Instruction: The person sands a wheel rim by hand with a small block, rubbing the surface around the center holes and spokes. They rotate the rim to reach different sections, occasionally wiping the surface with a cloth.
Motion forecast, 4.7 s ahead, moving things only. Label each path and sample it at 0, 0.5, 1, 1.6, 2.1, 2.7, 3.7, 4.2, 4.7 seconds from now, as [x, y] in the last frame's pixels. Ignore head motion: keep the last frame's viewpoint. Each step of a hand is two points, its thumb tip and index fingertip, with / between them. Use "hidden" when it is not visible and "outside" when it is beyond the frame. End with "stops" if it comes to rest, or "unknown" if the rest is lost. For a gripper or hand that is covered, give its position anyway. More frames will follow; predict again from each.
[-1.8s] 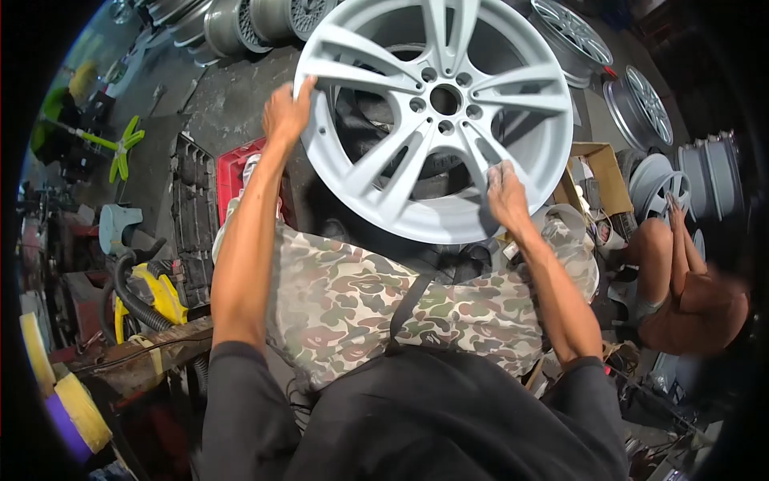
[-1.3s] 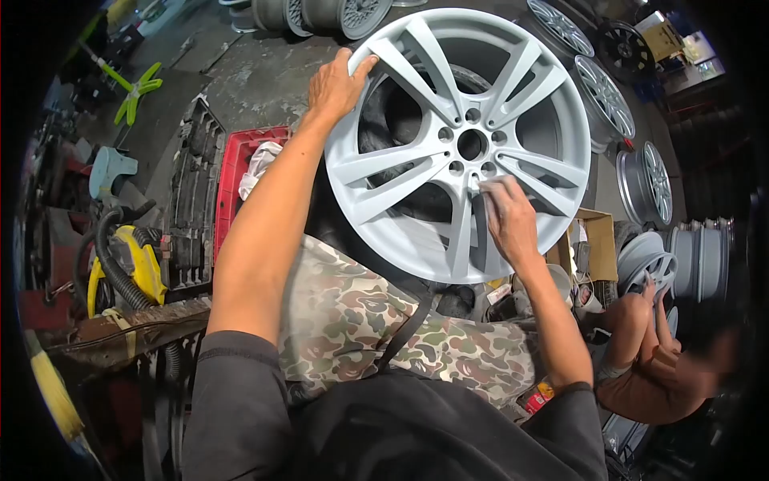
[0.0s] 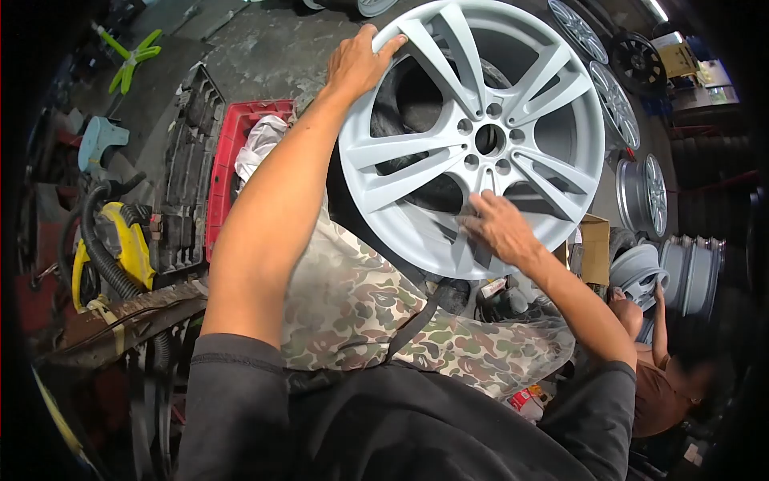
light grey double-spoke wheel rim: [487, 139] [486, 140] [488, 141] [491, 142] [492, 142] [492, 142] [492, 142] [494, 143] [534, 163]
small sanding block: [465, 221] [466, 209] [468, 204] [473, 193] [462, 184] [487, 211] [490, 190] [506, 223] [532, 205]
left hand: [405, 42]/[376, 37] [404, 40]/[374, 42] [403, 42]/[375, 41] [405, 42]/[376, 41] [404, 43]/[376, 43] [403, 38]/[375, 40] [404, 37]/[374, 40] [403, 40]/[377, 40] [535, 188]/[531, 206]
right hand: [470, 230]/[463, 220] [474, 211]/[474, 207] [484, 219]/[473, 198] [479, 217]/[483, 192] [472, 206]/[467, 188] [486, 222]/[487, 211] [489, 197]/[489, 193] [504, 224]/[504, 222] [545, 194]/[543, 186]

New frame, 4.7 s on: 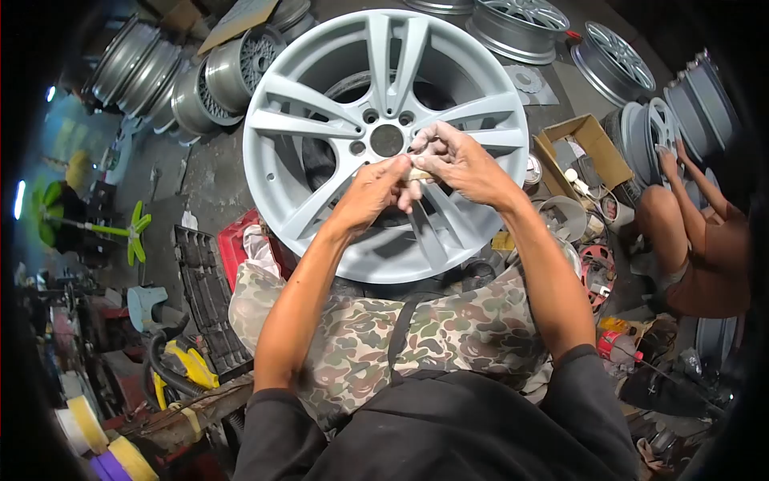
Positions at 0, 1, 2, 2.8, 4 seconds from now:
light grey double-spoke wheel rim: [386, 142] [406, 144] [398, 143] [396, 143] [391, 144]
small sanding block: [418, 174] [393, 170] hidden hidden hidden
left hand: [405, 159]/[425, 174] [409, 182]/[404, 164] [425, 188]/[427, 172] [410, 195]/[416, 182] [408, 217]/[415, 211]
right hand: [417, 157]/[416, 151] [477, 178]/[481, 171] [477, 186]/[481, 181] [470, 199]/[476, 196] [462, 198]/[468, 193]

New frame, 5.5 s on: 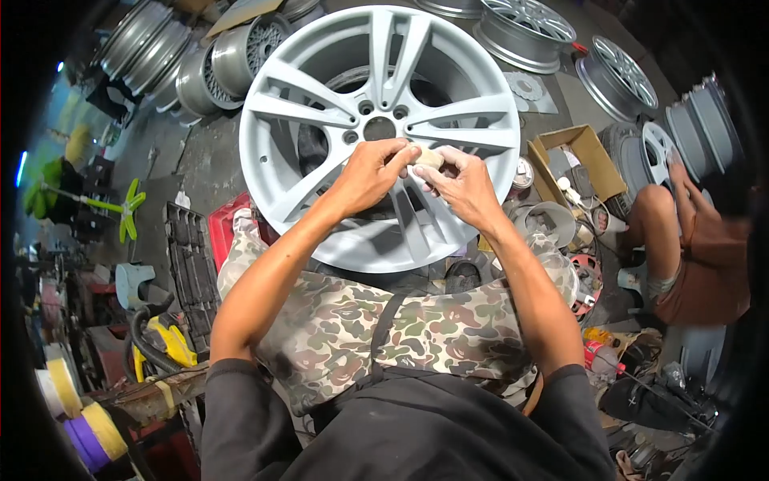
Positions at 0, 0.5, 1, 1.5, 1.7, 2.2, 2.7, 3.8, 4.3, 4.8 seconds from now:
small sanding block: [429, 159] [419, 195] [424, 214] [408, 183] [422, 207] [418, 180] [398, 166] [427, 185] [441, 184] [432, 182]
left hand: [414, 148]/[412, 163] [372, 146]/[366, 146] [308, 117]/[307, 119] [287, 120]/[283, 128] [295, 139]/[285, 148] [327, 190]/[311, 193] [341, 191]/[322, 187] [276, 174]/[276, 173] [261, 175]/[262, 191] [258, 175]/[263, 200]
right hand: [417, 171]/[421, 171] [419, 193]/[436, 196] [424, 214]/[434, 212] [408, 190]/[420, 184] [415, 204]/[430, 204] [421, 179]/[437, 189] [394, 171]/[410, 174] [425, 186]/[426, 178] [440, 182]/[438, 181] [432, 181]/[431, 180]

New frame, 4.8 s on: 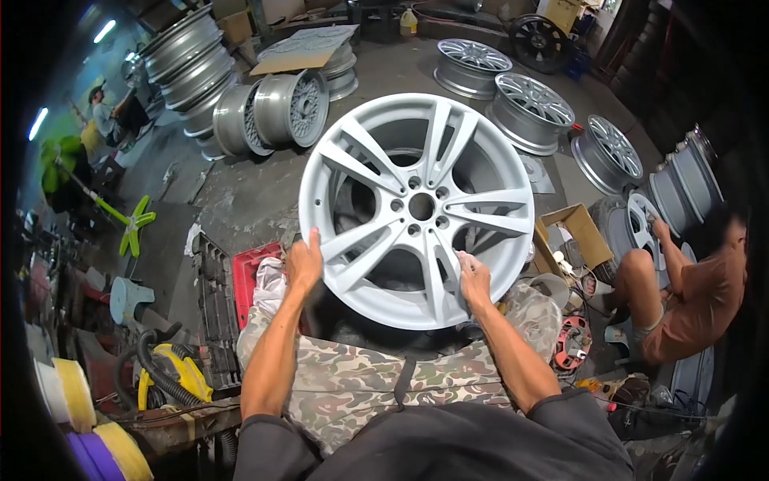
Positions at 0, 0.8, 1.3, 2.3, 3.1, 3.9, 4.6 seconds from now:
small sanding block: [460, 255] [444, 259] [427, 238] [429, 234] [436, 239] [438, 233] [434, 240]
left hand: [314, 229]/[310, 252] [337, 177]/[326, 164] [379, 227]/[373, 202] [372, 186]/[347, 199] stops
right hand: [461, 254]/[458, 253] [447, 267]/[445, 257] [427, 247]/[425, 239] [442, 252]/[428, 233] [443, 242]/[442, 240] [451, 250]/[440, 230] [443, 266]/[433, 237]

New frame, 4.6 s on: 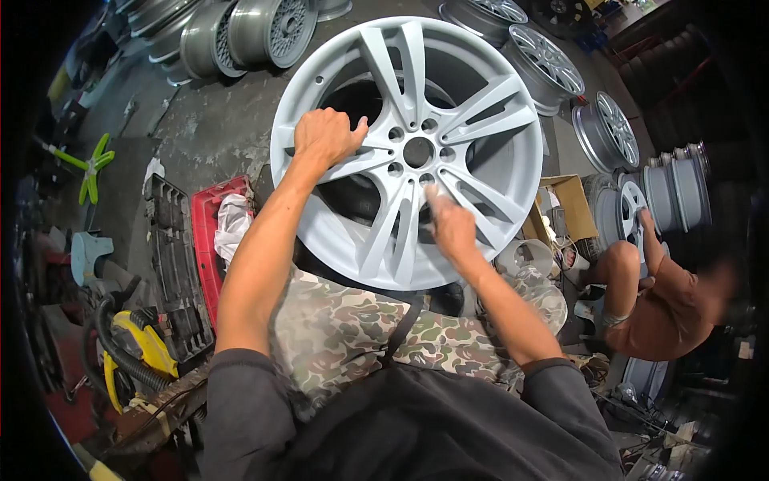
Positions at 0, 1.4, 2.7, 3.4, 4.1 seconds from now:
small sanding block: [430, 190] [441, 205] [423, 222] [423, 188] [438, 186]
right hand: [437, 220]/[431, 187] [444, 204]/[435, 202] [427, 229]/[425, 216] [426, 209]/[421, 184] [454, 206]/[439, 182]

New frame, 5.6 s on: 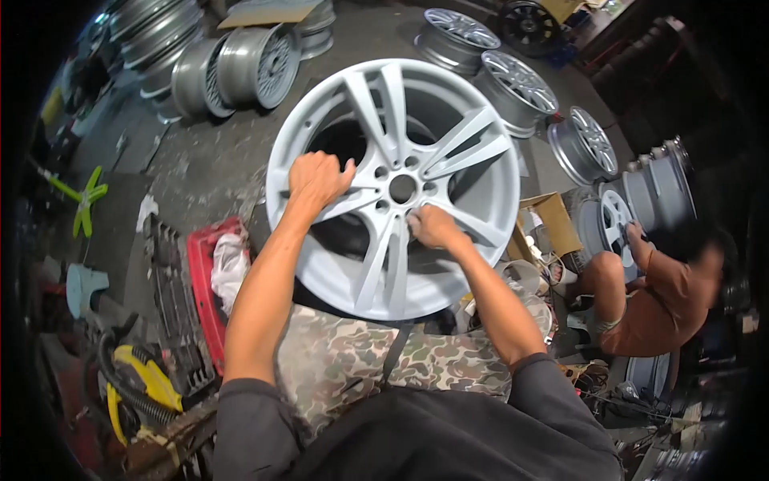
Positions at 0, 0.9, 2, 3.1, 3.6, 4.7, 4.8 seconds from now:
small sanding block: [412, 218] [397, 254] [398, 264] [391, 290] [388, 266] stops
right hand: [407, 220]/[413, 224] [403, 259]/[407, 253] [406, 270]/[409, 265] [400, 293]/[388, 281] [386, 260]/[382, 277] [392, 244]/[385, 264] [394, 242]/[386, 261]

